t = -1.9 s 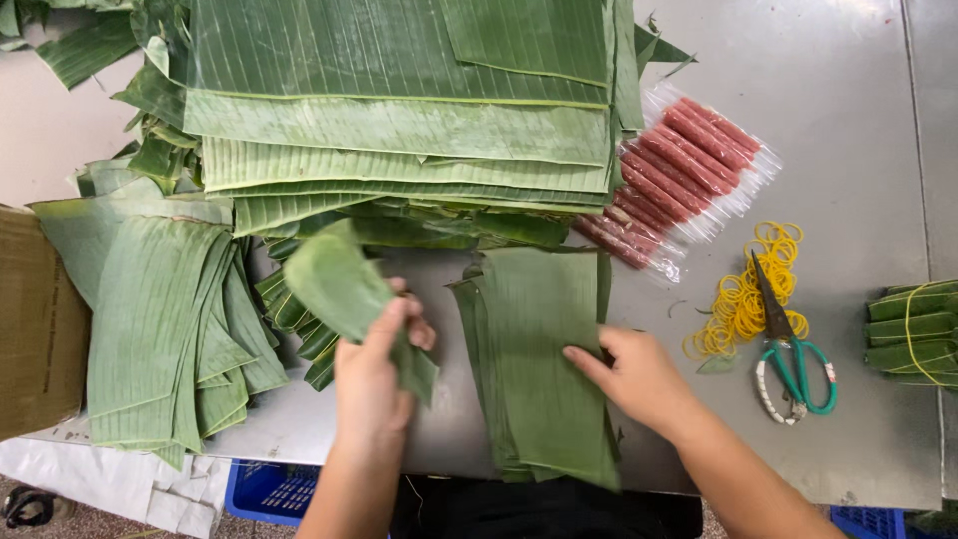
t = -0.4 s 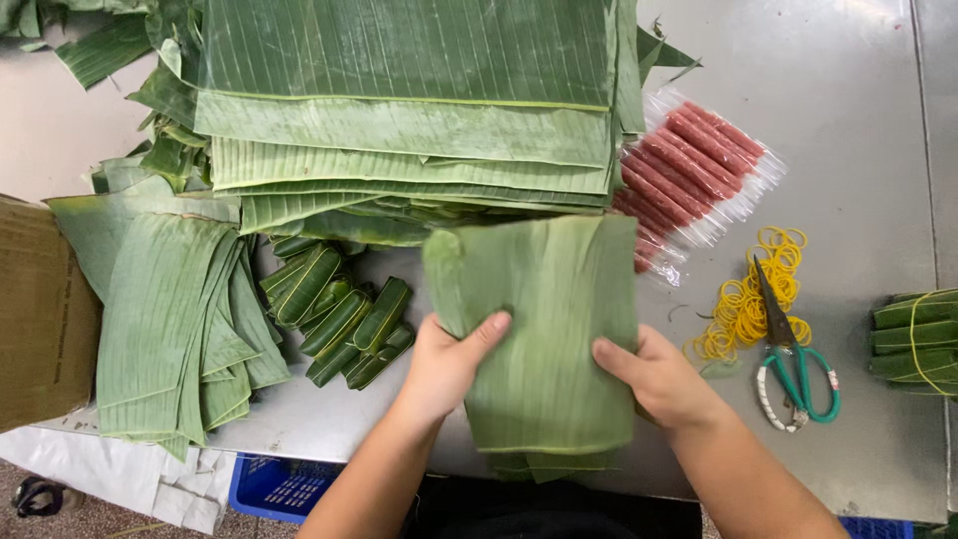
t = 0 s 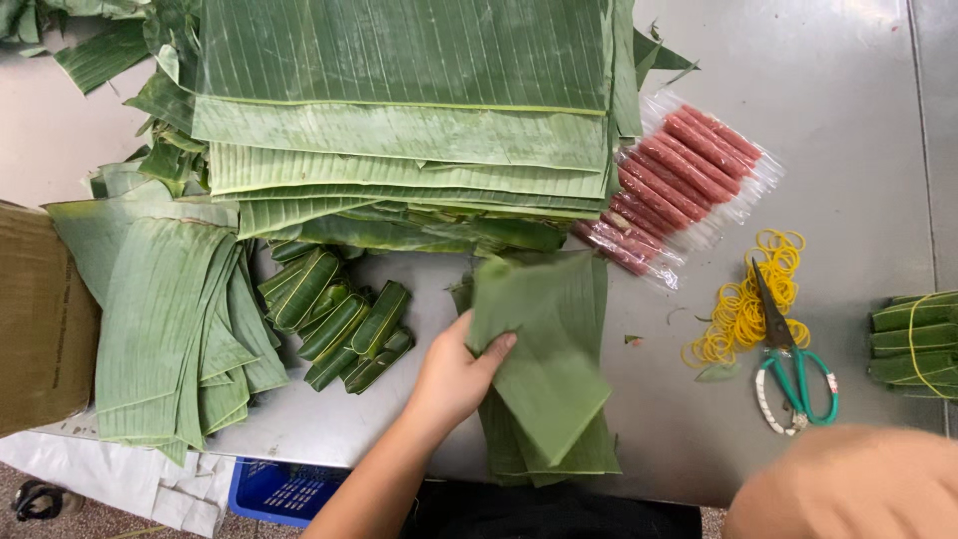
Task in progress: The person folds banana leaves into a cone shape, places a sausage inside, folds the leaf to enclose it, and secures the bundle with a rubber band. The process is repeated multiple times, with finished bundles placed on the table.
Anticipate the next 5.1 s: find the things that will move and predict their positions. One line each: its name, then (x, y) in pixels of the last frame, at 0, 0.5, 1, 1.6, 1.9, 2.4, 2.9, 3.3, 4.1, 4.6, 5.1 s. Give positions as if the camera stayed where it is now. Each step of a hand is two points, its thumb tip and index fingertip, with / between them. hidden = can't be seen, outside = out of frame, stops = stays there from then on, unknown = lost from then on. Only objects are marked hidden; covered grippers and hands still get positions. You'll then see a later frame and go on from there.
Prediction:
narrow banana leaf piece: (536, 341) (426, 350) (266, 361) (180, 404) (374, 371) (279, 285) (314, 315) (299, 252) (319, 329) (395, 369) hidden
large banana leaf sheet: (404, 52) (404, 52) (404, 52) (404, 52) (383, 26) (420, 146) (525, 155) (496, 208) (515, 236) (521, 212) (490, 264)
left hand: (519, 335)/(506, 312) (483, 399)/(497, 343) (268, 349)/(299, 326) (152, 381)/(171, 367) (360, 348)/(394, 335) (328, 303)/(368, 249) (283, 287)/(311, 288) (376, 282)/(400, 261) (294, 297)/(271, 267) (382, 313)/(393, 314) (449, 339)/(448, 312)
right hand: (783, 417)/(766, 404) (529, 391)/(521, 367) (453, 397)/(439, 408) (432, 171)/(425, 149) (490, 60)/(498, 51) (542, 230)/(540, 208) (596, 248)/(587, 229) (528, 324)/(515, 313) (634, 364)/(620, 401) (498, 401)/(486, 429) (546, 311)/(525, 296)

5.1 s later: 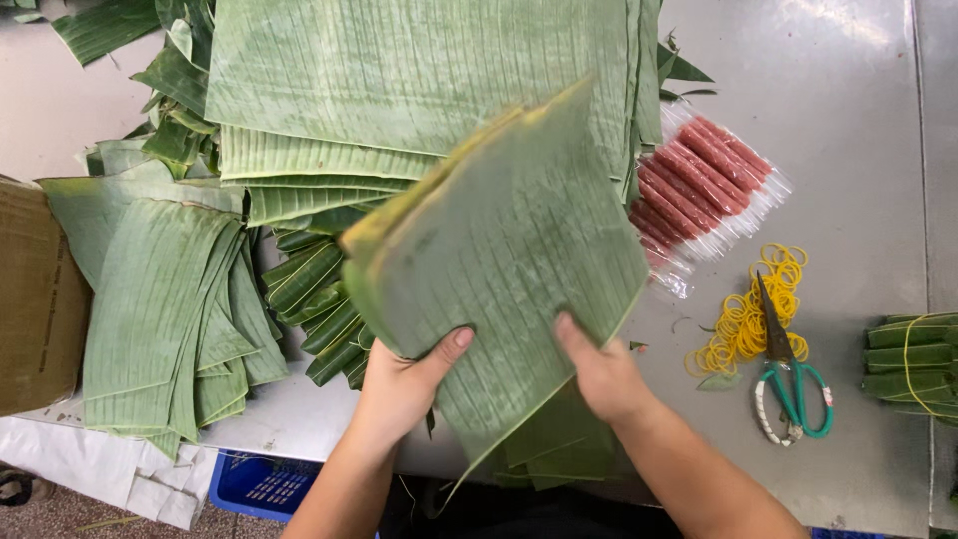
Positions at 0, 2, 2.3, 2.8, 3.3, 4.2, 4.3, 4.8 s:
narrow banana leaf piece: hidden (175, 413) (463, 402) (551, 374) (544, 342) (555, 336) stops
large banana leaf sheet: (501, 262) (172, 279) stops
plastic-wrapped pink sausage: hidden (630, 255) (630, 255) (630, 255) (609, 292) (552, 358) (554, 357) hidden
left hand: (462, 334)/(461, 308) (118, 407)/(96, 387) (444, 409)/(464, 387) (523, 361)/(534, 346) (535, 415)/(551, 375) (540, 400)/(536, 364) (539, 396)/(540, 358) (541, 375)/(541, 351)
right hand: (560, 311)/(538, 295) (411, 528)/(415, 520) (502, 436)/(480, 391) (626, 291)/(634, 266) (624, 328)/(613, 324) (575, 405)/(573, 368) (575, 397)/(570, 364) (565, 372)/(564, 343)

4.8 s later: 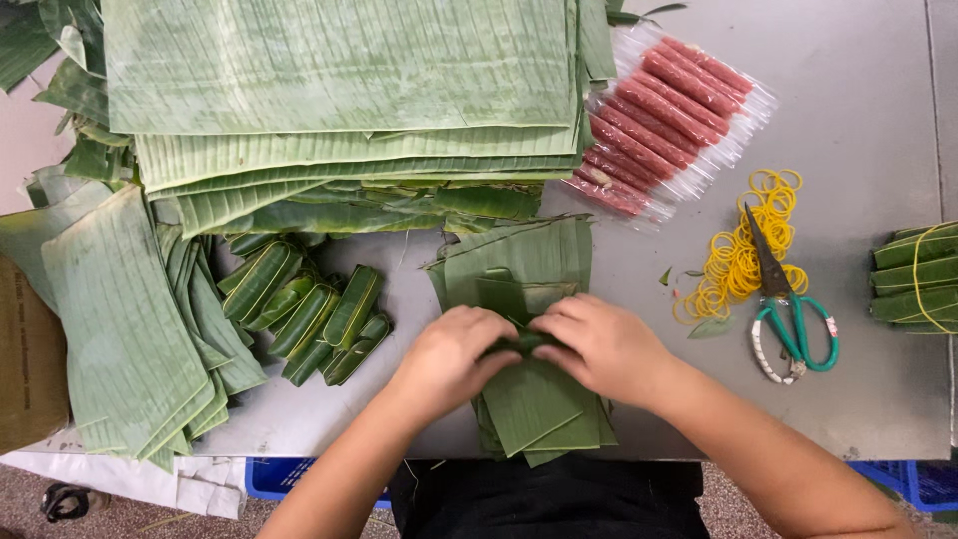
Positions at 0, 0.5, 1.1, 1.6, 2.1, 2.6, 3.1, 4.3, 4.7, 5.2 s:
narrow banana leaf piece: (521, 317) (504, 324) (520, 345) hidden hidden hidden hidden hidden hidden hidden
rectangular banana leaf wrapper: (521, 307) (522, 305) (522, 304) (520, 316) (515, 303) (507, 272) (496, 356) (527, 445) (516, 447) (552, 385)
left hand: (512, 362)/(509, 336) (530, 446)/(540, 408) (514, 341)/(508, 327) (518, 373)/(513, 342) (505, 346)/(504, 319) (499, 294)/(493, 254) (516, 378)/(513, 332) (509, 437)/(554, 364) (520, 426)/(557, 350) (529, 414)/(559, 356)
right hand: (538, 354)/(533, 324) (535, 346)/(521, 317) (542, 368)/(535, 337) (537, 370)/(535, 337) (525, 341)/(517, 306) (514, 293)/(506, 256) (525, 354)/(506, 284) (518, 441)/(508, 421) (505, 443)/(501, 403) (572, 370)/(553, 349)

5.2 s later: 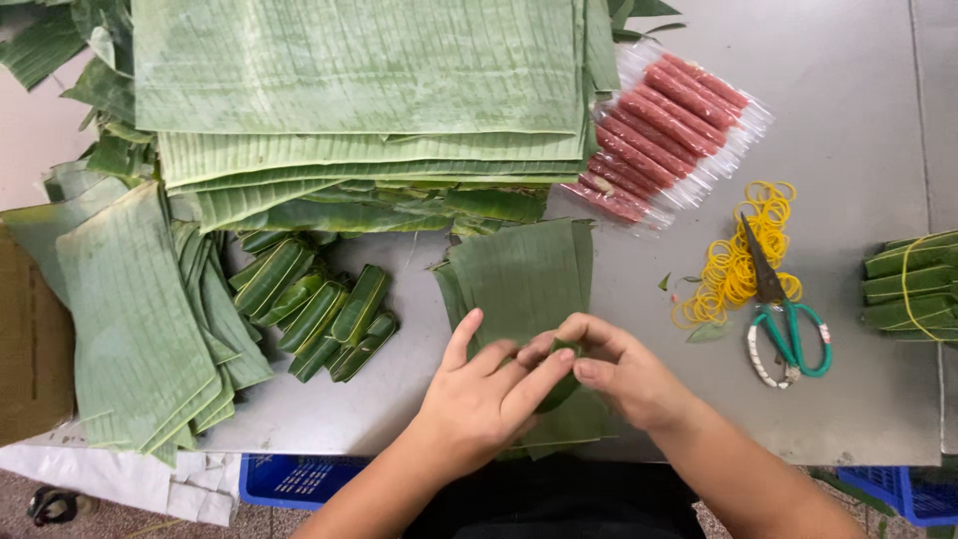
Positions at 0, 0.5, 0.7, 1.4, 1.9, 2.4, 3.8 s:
rectangular banana leaf wrapper: (557, 377) (568, 406) (573, 394) (551, 384) (515, 379) (499, 379) (494, 414)
yellow rubber band: hidden hidden hidden hidden (550, 358) (511, 364) (519, 425)
left hand: (533, 409)/(564, 350) (569, 442)/(564, 351) (568, 441)/(563, 353) (564, 458)/(544, 321) (492, 439)/(527, 314) (506, 422)/(474, 315) (506, 483)/(495, 346)
right hand: (575, 368)/(557, 347) (568, 361)/(554, 359) (595, 359)/(577, 345) (736, 290)/(744, 285) (563, 357)/(565, 345) (549, 407)/(541, 402) (520, 391)/(490, 363)

